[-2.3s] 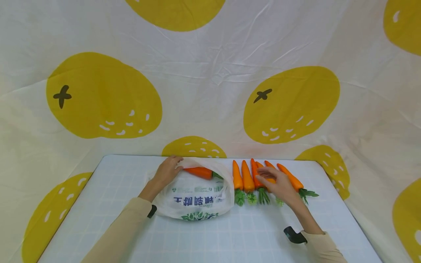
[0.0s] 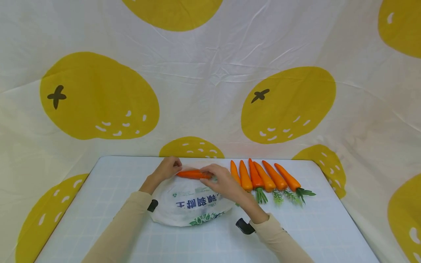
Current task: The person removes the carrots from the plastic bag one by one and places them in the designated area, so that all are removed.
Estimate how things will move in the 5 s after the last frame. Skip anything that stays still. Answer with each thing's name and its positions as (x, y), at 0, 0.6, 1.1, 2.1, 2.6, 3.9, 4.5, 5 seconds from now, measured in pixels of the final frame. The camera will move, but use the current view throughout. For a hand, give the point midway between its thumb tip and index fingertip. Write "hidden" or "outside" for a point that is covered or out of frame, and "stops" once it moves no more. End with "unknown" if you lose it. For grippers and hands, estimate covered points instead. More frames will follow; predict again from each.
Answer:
orange carrot with green leaves: (196, 175) (197, 174) (197, 174) (197, 173) (196, 175) (194, 184) stops
left hand: (180, 169) (179, 168) (179, 164) (178, 163) (177, 163) (171, 165) (164, 177) (157, 183)
right hand: (199, 179) (184, 180) (185, 179) (185, 177) (186, 176) (188, 189) stops

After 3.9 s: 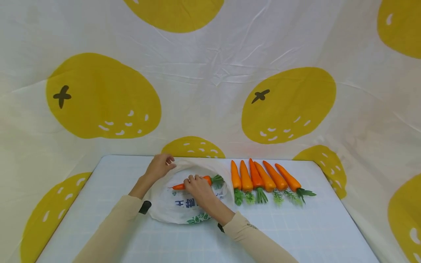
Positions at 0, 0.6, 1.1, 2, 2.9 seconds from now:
orange carrot with green leaves: (195, 183) (195, 184) (193, 184) (200, 172) (223, 164)
left hand: (172, 164) (165, 176) (159, 181) (156, 181) (154, 185)
right hand: (189, 188) (191, 187) (191, 186) (196, 172) (225, 161)

